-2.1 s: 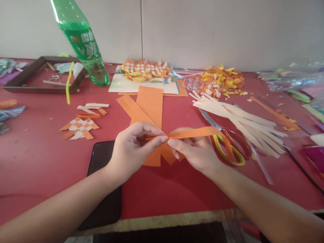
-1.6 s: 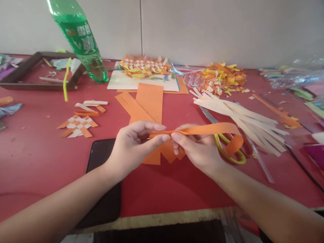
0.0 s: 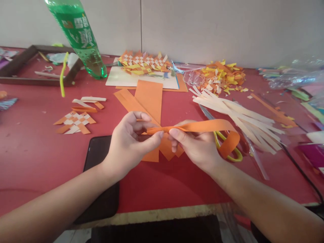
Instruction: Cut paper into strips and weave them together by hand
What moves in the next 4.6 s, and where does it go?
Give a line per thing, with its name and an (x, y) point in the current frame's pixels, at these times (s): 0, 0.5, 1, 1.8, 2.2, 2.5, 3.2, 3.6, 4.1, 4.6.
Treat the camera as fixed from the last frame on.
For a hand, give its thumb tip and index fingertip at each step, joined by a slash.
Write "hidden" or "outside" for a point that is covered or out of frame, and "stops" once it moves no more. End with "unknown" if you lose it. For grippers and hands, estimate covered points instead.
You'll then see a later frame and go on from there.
long orange paper strip: (212, 125) (219, 116) (206, 124) (217, 114) (206, 123) (199, 119) (199, 121) (201, 116) (197, 122) (196, 120)
left hand: (164, 132)/(149, 124) (154, 124)/(140, 117) (166, 137)/(157, 122) (154, 124)/(144, 116) (167, 138)/(169, 134) (165, 135)/(166, 133) (164, 136)/(163, 140) (160, 130)/(157, 136) (167, 137)/(165, 136) (166, 134)/(164, 137)
right hand: (171, 129)/(172, 135) (179, 119)/(182, 126) (167, 133)/(170, 139) (181, 119)/(183, 127) (168, 134)/(170, 137) (171, 132)/(172, 135) (167, 134)/(170, 139) (174, 125)/(177, 131) (167, 135)/(170, 140) (171, 131)/(174, 136)

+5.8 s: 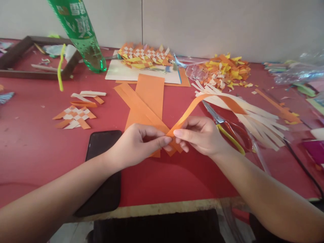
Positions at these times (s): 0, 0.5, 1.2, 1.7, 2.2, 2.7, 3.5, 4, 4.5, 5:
long orange paper strip: (190, 109) (186, 110) (185, 111) (185, 111) (182, 113) (184, 113) (175, 123) (175, 125) (175, 126) (171, 131)
right hand: (173, 133)/(177, 137) (174, 130)/(179, 134) (171, 132)/(179, 135) (175, 124)/(183, 130) (172, 128)/(178, 133) (172, 128)/(178, 132) (172, 130)/(178, 135) (173, 129)/(178, 134) (174, 128)/(182, 134) (171, 130)/(177, 137)

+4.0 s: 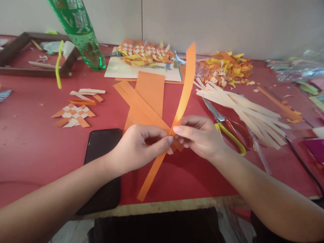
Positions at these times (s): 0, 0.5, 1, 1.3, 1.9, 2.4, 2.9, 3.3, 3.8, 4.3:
long orange paper strip: (176, 123) (176, 124) (172, 129) (172, 131) (170, 134) (167, 143) (164, 147) (160, 150) (155, 157) (153, 161)

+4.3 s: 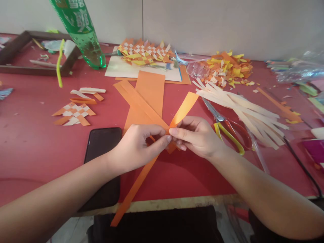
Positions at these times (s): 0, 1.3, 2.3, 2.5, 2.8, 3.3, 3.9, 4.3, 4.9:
long orange paper strip: (153, 159) (150, 165) (145, 173) (143, 175) (146, 175) (146, 178) (141, 180) (138, 180) (137, 180)
left hand: (170, 138)/(166, 149) (170, 137)/(166, 149) (172, 136)/(169, 149) (170, 136)/(169, 150) (170, 137)/(168, 152) (171, 138)/(168, 149) (168, 136)/(168, 149) (169, 135)/(168, 145) (167, 136)/(171, 136)
right hand: (169, 131)/(175, 136) (171, 131)/(178, 134) (171, 127)/(179, 132) (170, 127)/(177, 133) (170, 126)/(180, 133) (173, 126)/(181, 130) (171, 127)/(180, 132) (172, 126)/(180, 130) (175, 124)/(180, 130)

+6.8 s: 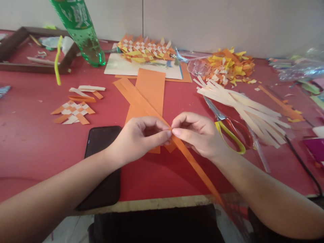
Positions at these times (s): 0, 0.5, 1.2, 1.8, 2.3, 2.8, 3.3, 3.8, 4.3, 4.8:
long orange paper strip: (197, 169) (197, 178) (187, 154) (166, 127) (145, 109) (135, 101) (184, 159) (194, 154) (203, 161) (207, 166)
left hand: (173, 133)/(169, 137) (173, 137)/(170, 141) (169, 124)/(162, 126) (166, 120)/(157, 127) (149, 99)/(143, 111) (122, 86)/(120, 102) (183, 143)/(175, 142) (159, 110)/(154, 114) (175, 137)/(169, 129) (171, 135)/(166, 130)
right hand: (172, 129)/(175, 131) (174, 133)/(178, 136) (174, 133)/(178, 134) (174, 134)/(178, 135) (176, 132)/(180, 134) (203, 109)/(208, 112) (173, 129)/(176, 134) (181, 134)/(185, 136) (173, 132)/(176, 134) (172, 134)/(175, 135)

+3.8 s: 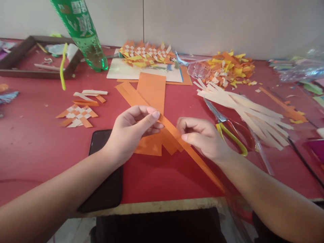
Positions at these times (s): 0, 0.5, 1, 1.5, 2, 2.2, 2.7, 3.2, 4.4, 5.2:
long orange paper strip: (195, 156) (204, 164) (209, 168) (204, 166) (189, 157) (192, 160) (170, 131) (157, 119) (187, 156) (195, 166)
left hand: (160, 113)/(155, 117) (176, 140)/(170, 131) (172, 138)/(167, 133) (166, 125)/(158, 123) (152, 108)/(138, 107) (166, 120)/(153, 104) (157, 112)/(144, 108) (134, 99)/(125, 103) (161, 119)/(153, 102) (169, 137)/(174, 134)
right hand: (182, 137)/(186, 139) (174, 134)/(177, 137) (173, 137)/(176, 137) (175, 134)/(180, 136) (176, 136)/(179, 137) (175, 135)/(178, 136) (175, 136)/(180, 136) (198, 141)/(204, 141) (175, 134)/(178, 143) (173, 142)/(173, 146)

